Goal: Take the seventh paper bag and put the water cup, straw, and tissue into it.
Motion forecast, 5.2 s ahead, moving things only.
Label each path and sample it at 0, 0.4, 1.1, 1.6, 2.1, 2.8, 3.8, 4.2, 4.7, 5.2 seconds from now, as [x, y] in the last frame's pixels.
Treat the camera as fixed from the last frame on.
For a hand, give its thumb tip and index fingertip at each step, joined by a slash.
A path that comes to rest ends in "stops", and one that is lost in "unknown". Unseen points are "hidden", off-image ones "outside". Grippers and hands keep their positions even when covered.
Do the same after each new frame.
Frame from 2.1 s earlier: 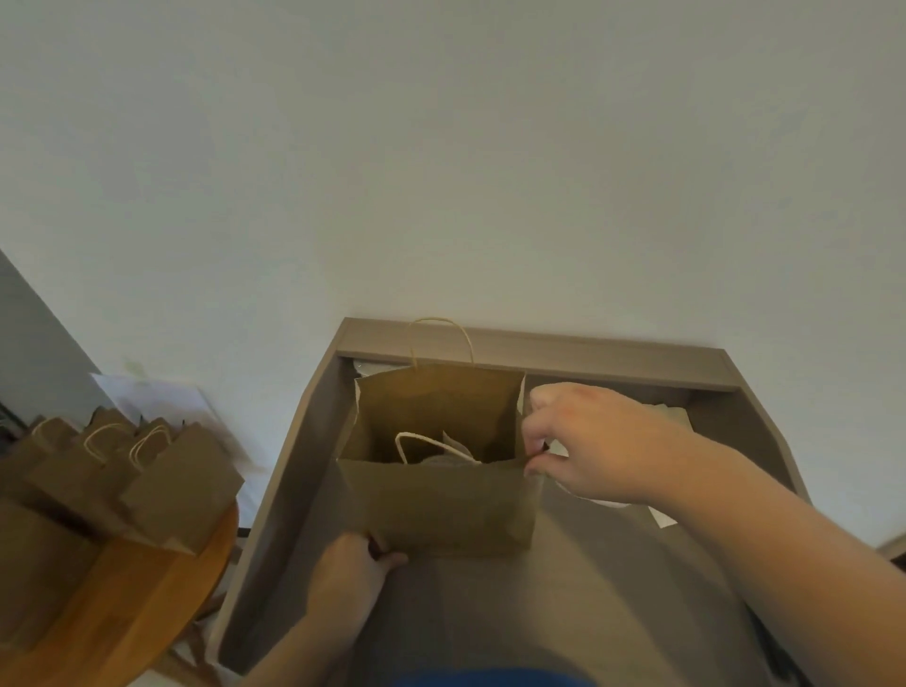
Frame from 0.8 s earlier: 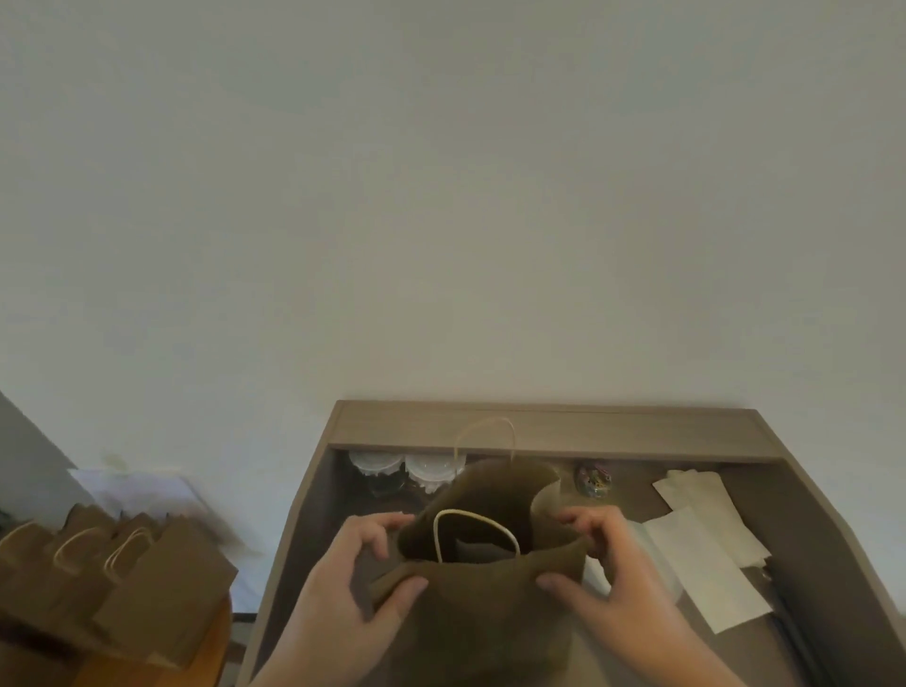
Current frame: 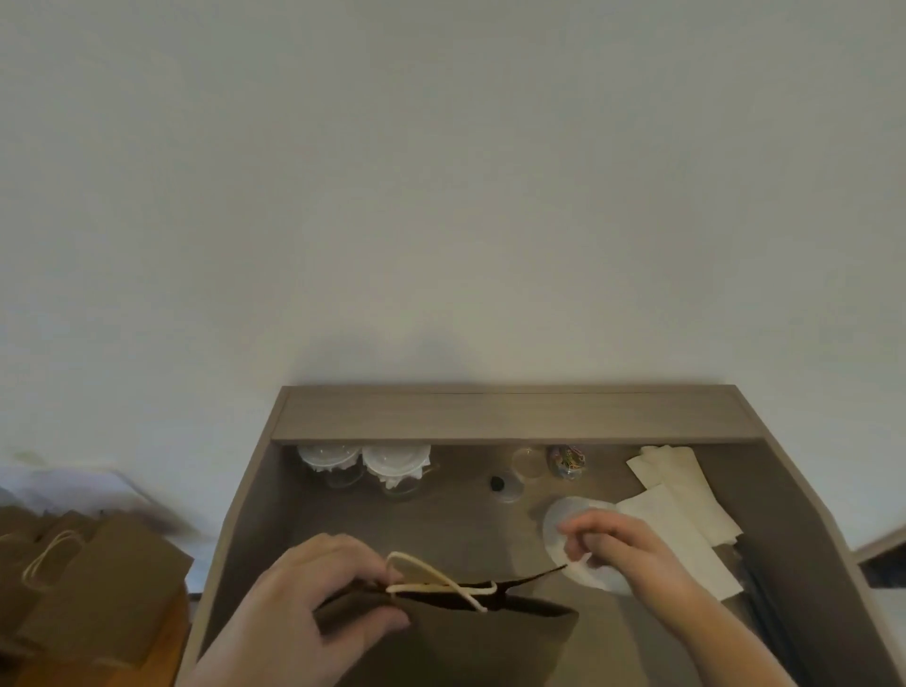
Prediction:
brown paper bag: [460, 630] [462, 623] [453, 631] [431, 667] [431, 667] [431, 667] [449, 655] [441, 658] [440, 670] [429, 677]
paper clip: hidden hidden hidden [598, 648] outside outside [428, 591] [430, 568] hidden hidden
left hand: [407, 627]/[409, 581] [404, 645]/[409, 593] [408, 646]/[400, 550] outside/[377, 569] outside outside [445, 612]/[419, 516] [433, 567]/[420, 551] [431, 580]/[413, 581] [426, 588]/[420, 579]
right hand: [584, 537]/[559, 533] [563, 453]/[573, 471] [607, 482]/[607, 485] [605, 679]/[595, 655] outside outside [459, 538]/[468, 538] [412, 554]/[432, 558] [416, 557]/[433, 566] [413, 579]/[430, 584]

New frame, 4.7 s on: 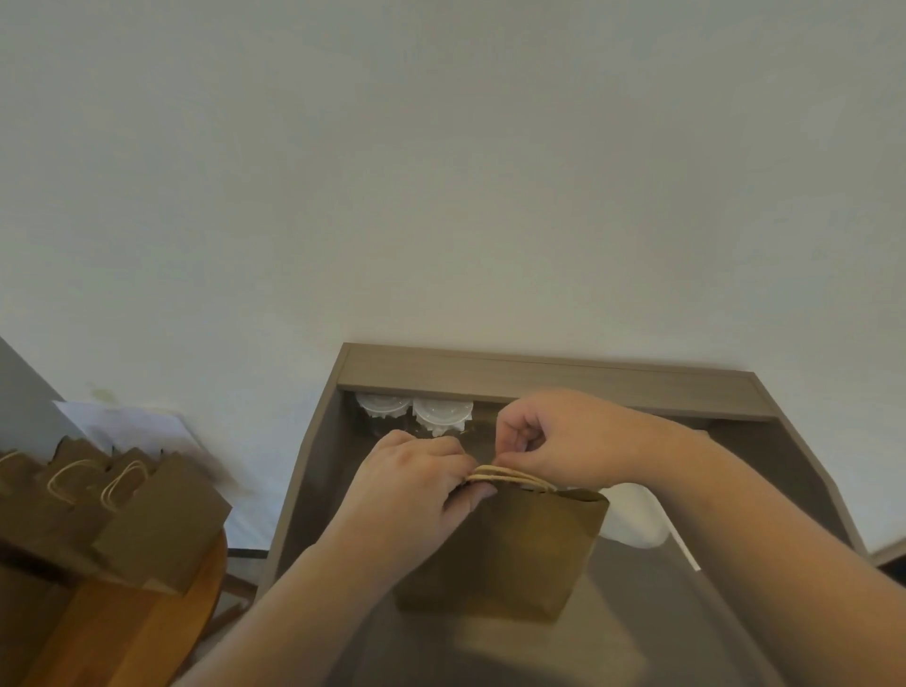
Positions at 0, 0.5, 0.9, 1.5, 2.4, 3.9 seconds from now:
brown paper bag: [501, 548] [493, 552] [489, 552] stops
left hand: [496, 480]/[477, 485] [494, 482]/[482, 485] [495, 477]/[492, 483] [491, 474]/[497, 475] [491, 471]/[501, 468] [483, 487]/[483, 468]
right hand: [486, 459]/[500, 468] [483, 476]/[498, 479] [487, 478]/[498, 473] [489, 461]/[499, 467] [488, 465]/[502, 472] [491, 471]/[519, 481]

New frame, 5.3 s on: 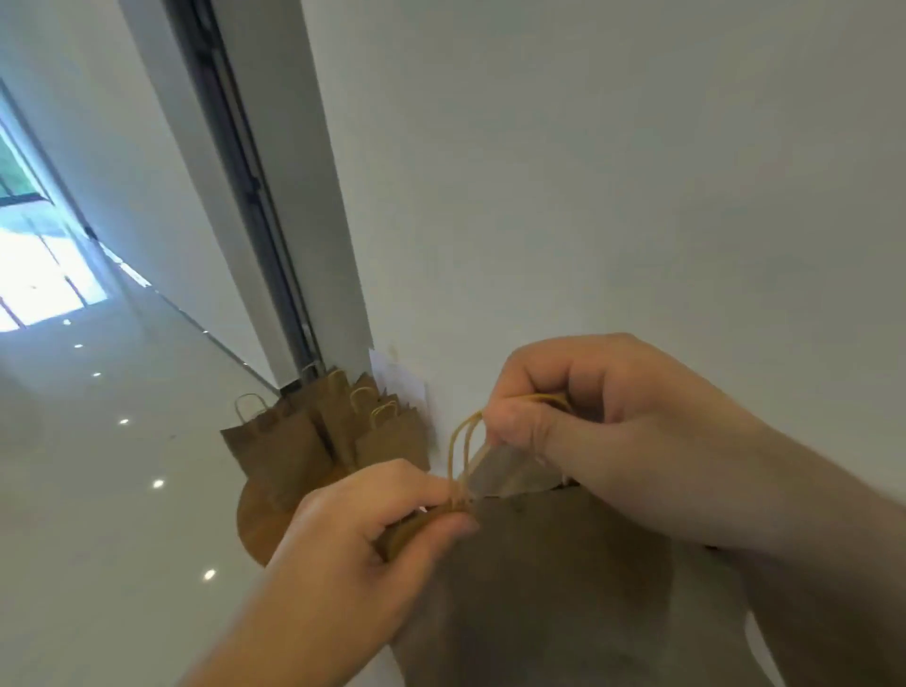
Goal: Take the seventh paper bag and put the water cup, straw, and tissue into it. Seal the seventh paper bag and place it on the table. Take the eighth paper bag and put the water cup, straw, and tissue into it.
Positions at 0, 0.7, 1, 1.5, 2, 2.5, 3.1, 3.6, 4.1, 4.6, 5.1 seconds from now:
brown paper bag: [545, 588] [3, 638] [87, 541] [215, 442] [256, 406] [272, 416] [256, 391] [250, 414] hidden hidden hidden
left hand: [482, 528]/[483, 520] [69, 610]/[87, 587] [140, 539]/[144, 539] [245, 467]/[245, 458] [273, 435]/[279, 425] [279, 443]/[282, 442] [285, 397]/[302, 376] [295, 522]/[330, 504] outside outside outside
right hand: [486, 402]/[503, 442] [57, 546]/[75, 546] [143, 490]/[148, 499] [230, 426]/[227, 427] [265, 396]/[262, 398] [276, 415]/[271, 416] [291, 408]/[296, 407] [293, 571]/[317, 574] outside outside outside

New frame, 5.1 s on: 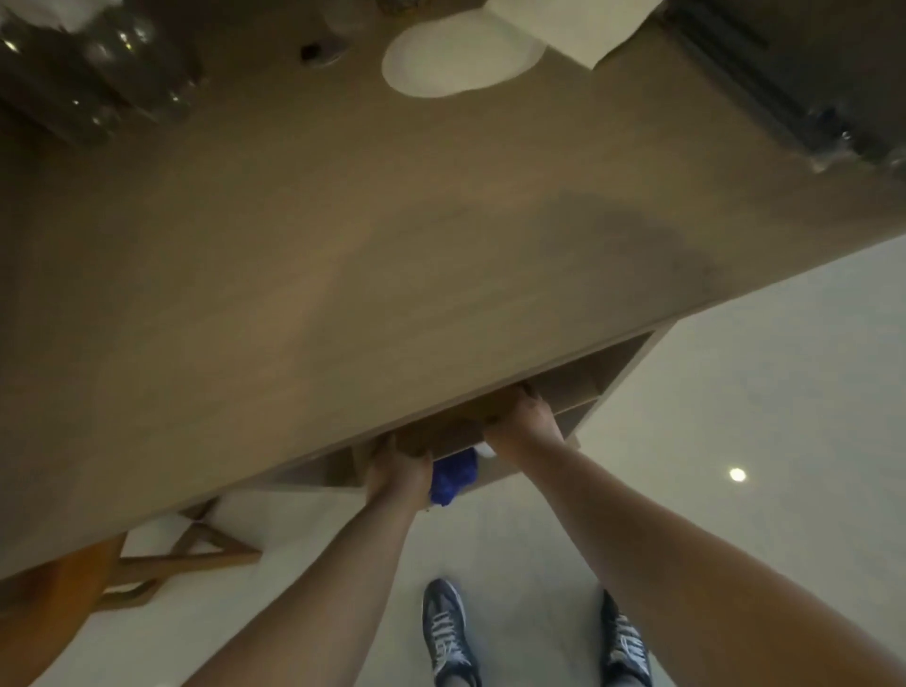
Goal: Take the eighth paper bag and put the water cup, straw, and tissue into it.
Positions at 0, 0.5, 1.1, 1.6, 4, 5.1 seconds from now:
brown paper bag: [453, 425] [460, 432] [533, 500] [616, 581] hidden outside
left hand: [426, 450]/[394, 434] [430, 459]/[428, 439] [468, 498]/[478, 498] outside/[567, 624] unknown
right hand: [487, 428]/[502, 392] [515, 413]/[531, 399] [610, 523]/[601, 497] [752, 616]/[756, 563] unknown

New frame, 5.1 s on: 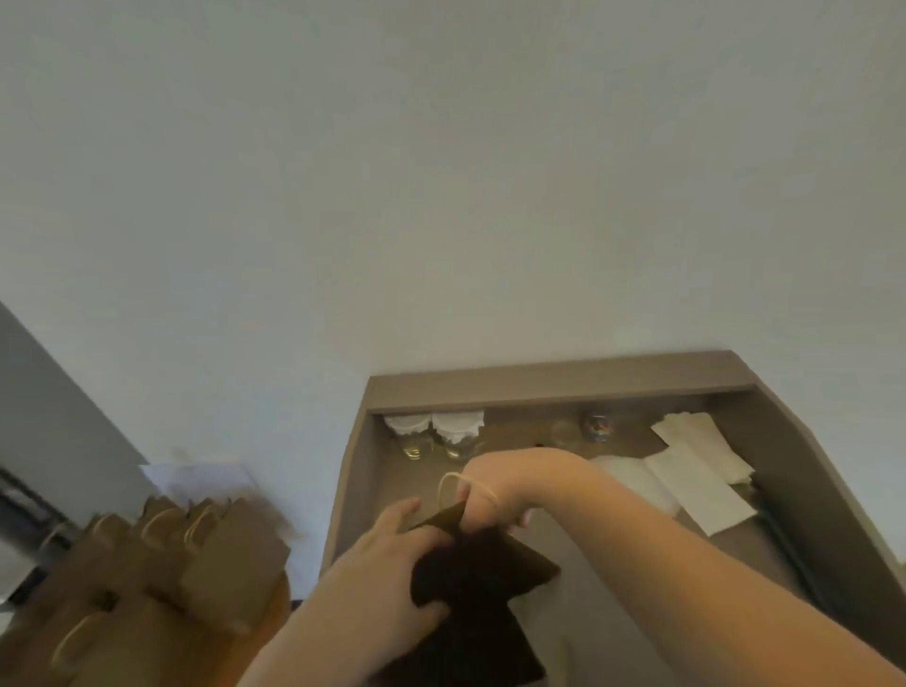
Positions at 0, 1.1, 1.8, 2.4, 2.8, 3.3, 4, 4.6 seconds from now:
brown paper bag: [474, 602] [447, 498] [437, 516] [421, 524] [417, 523] [392, 542] [397, 535] [398, 524]
clear plastic cup with white lid: [459, 432] [467, 432] [543, 488] [531, 487] [532, 448] [341, 444] [373, 526] hidden
left hand: [461, 609]/[468, 539] [424, 525]/[428, 448] [402, 540]/[423, 468] [363, 511]/[400, 456] [374, 516]/[398, 454] [358, 520]/[379, 434] [346, 458]/[356, 437] [358, 459]/[358, 487]
right hand: [461, 524]/[469, 525] [455, 453]/[470, 426] [575, 535]/[586, 500] [508, 494]/[528, 445] [501, 453]/[526, 405] [326, 472]/[319, 399] [372, 559]/[369, 490] [419, 546]/[407, 489]

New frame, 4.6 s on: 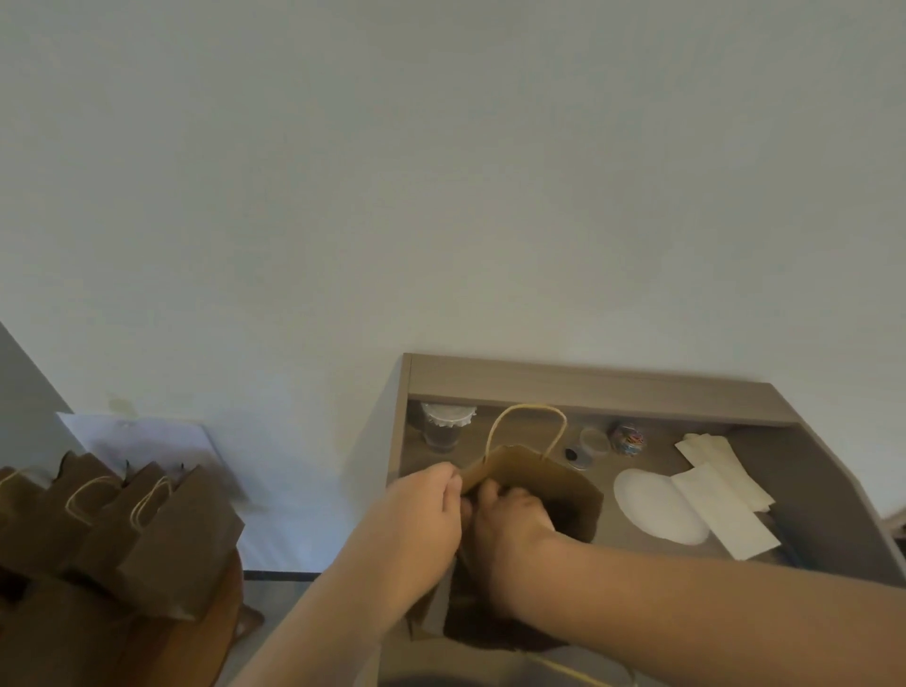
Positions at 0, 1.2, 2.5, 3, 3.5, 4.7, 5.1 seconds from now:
brown paper bag: [510, 559] [555, 567] [679, 512] [679, 512] [583, 552] [617, 532] [620, 539]
wrapped black straw: hidden hidden [805, 566] [868, 563] [762, 426] hidden hidden
left hand: [459, 474]/[461, 510] [540, 495]/[550, 437] [817, 574]/[816, 518] [847, 525]/[857, 487] [575, 552]/[559, 506] [641, 514]/[643, 498] [649, 542]/[672, 531]
right hand: [493, 570]/[469, 498] [575, 501]/[558, 495] [810, 594]/[800, 573] [859, 551]/[861, 557] [696, 456]/[685, 449] [739, 511]/[733, 520] [723, 519]/[742, 511]

